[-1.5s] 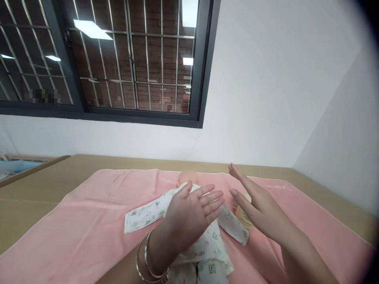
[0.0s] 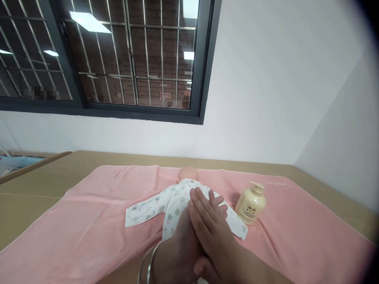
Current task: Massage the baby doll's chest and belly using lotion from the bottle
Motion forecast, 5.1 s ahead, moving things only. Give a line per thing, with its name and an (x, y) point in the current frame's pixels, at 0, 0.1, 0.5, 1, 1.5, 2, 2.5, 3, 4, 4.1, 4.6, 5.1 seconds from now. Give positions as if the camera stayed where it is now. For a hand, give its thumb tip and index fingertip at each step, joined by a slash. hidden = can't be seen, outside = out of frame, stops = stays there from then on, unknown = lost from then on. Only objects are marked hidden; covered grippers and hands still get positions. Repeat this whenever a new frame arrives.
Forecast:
right hand: (190, 274)/(186, 208) (189, 280)/(185, 206) (186, 222)/(177, 202) (187, 204)/(189, 191) (192, 199)/(192, 188) (191, 204)/(191, 191) (193, 200)/(197, 187) (193, 199)/(195, 184) stops

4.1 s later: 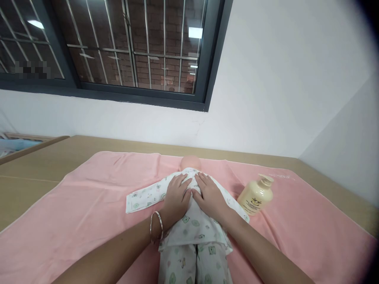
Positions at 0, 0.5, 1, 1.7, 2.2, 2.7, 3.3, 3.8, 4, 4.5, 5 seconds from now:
left hand: (189, 188)/(193, 180) (188, 188)/(189, 177) (188, 189)/(189, 177) (188, 190)/(189, 177) (189, 187)/(189, 177) (188, 190)/(192, 187) (187, 191)/(191, 186) (187, 192)/(191, 179) (187, 196)/(192, 184) (187, 189)/(189, 177) (188, 190)/(189, 177)

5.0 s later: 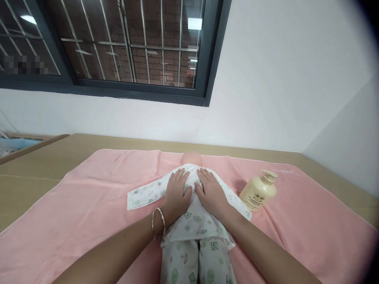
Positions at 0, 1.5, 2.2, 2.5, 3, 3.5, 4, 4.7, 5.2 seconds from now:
left hand: (188, 186)/(190, 174) (189, 187)/(193, 179) (190, 186)/(191, 174) (189, 186)/(191, 174) (189, 186)/(191, 174) (189, 186)/(191, 174) (190, 188)/(193, 183) (189, 187)/(190, 180) (188, 188)/(190, 177)

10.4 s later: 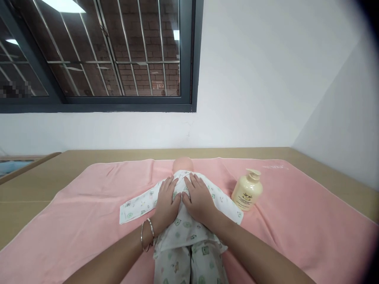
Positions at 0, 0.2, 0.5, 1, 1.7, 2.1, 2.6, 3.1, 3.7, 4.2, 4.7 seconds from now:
left hand: (179, 192)/(178, 180) (179, 193)/(179, 180) (179, 195)/(179, 181) (178, 198)/(181, 182) (180, 196)/(182, 183) (180, 196)/(181, 185) (179, 200)/(184, 187) (179, 199)/(184, 190) (181, 195)/(180, 181) stops
right hand: (185, 193)/(185, 177) (186, 193)/(185, 178) (187, 193)/(186, 179) (186, 194)/(185, 179) (189, 189)/(188, 178) (187, 194)/(185, 185) (188, 196)/(184, 188) (187, 198)/(185, 186) (188, 190)/(187, 178) (185, 195)/(181, 183) (184, 199)/(178, 186)

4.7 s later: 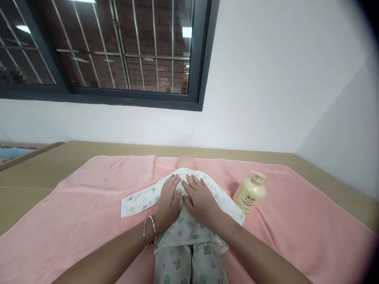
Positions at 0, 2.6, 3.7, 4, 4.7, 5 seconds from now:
left hand: (179, 190)/(182, 178) (179, 176)/(189, 167) (180, 189)/(182, 178) (183, 188)/(185, 177) (182, 188)/(182, 176) (183, 189)/(187, 185)
right hand: (187, 196)/(182, 183) (188, 226)/(176, 202) (190, 191)/(192, 179) (190, 189)/(191, 175) (188, 190)/(190, 175) (191, 195)/(189, 184)

